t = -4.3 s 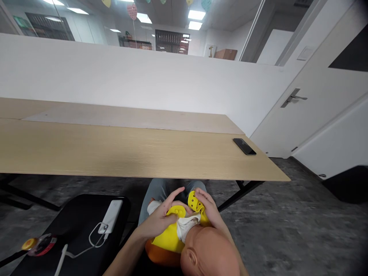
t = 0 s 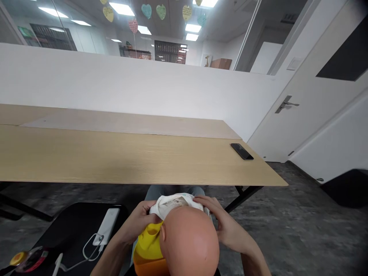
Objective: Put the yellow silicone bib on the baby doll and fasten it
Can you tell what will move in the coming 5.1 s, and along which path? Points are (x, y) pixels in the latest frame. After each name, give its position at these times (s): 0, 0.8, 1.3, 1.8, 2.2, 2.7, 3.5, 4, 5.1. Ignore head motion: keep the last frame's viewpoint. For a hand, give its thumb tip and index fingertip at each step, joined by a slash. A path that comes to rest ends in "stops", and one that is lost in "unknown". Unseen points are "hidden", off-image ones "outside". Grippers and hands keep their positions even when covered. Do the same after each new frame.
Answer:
baby doll in white printed pajamas: (184, 234) (188, 187) (188, 170) (186, 158) (185, 151) (185, 141) (186, 129) stops
yellow silicone bib with orange pocket: (151, 249) (181, 201) (186, 164) (185, 156) (185, 153) (185, 154) (185, 149) (187, 148) (185, 146)
left hand: (159, 223)/(163, 219) (171, 167)/(168, 172) unknown
right hand: (201, 235)/(195, 200) (201, 175)/(195, 167) (197, 147)/(196, 147) (192, 145)/(192, 145) (191, 146)/(191, 146) (191, 141)/(192, 142) (193, 133)/(194, 135) (197, 130)/(195, 129) (186, 150)/(187, 149)

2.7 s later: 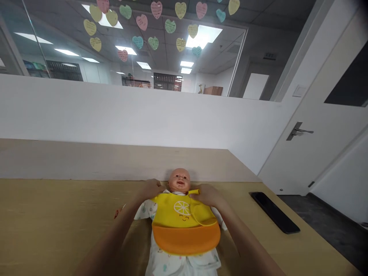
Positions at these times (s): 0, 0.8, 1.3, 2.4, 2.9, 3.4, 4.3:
baby doll in white printed pajamas: (183, 229) (184, 215) stops
yellow silicone bib with orange pocket: (184, 222) (184, 222) (187, 221) (183, 222) (183, 226) (183, 228) (182, 231)
right hand: (192, 196)/(194, 195) (194, 185)/(196, 184) (199, 175)/(196, 173) (185, 239)/(188, 230) (186, 239)/(193, 239) (186, 222)/(188, 223) (195, 187)/(196, 192)

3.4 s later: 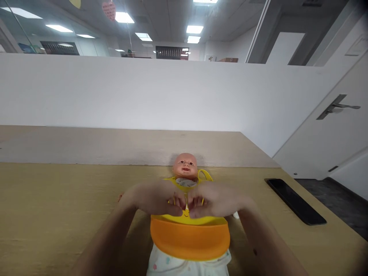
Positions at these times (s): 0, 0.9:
right hand: (192, 215)/(195, 214) (203, 173)/(204, 178)

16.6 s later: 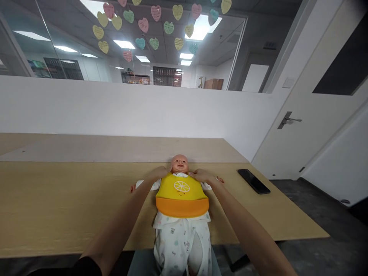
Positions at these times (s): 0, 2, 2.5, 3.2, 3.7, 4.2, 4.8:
baby doll in white printed pajamas: (182, 212) outside outside outside outside outside outside
yellow silicone bib with orange pocket: (182, 195) outside outside outside outside outside outside
left hand: (175, 167)/(170, 176) outside outside outside outside outside outside
right hand: (189, 174)/(194, 178) outside unknown

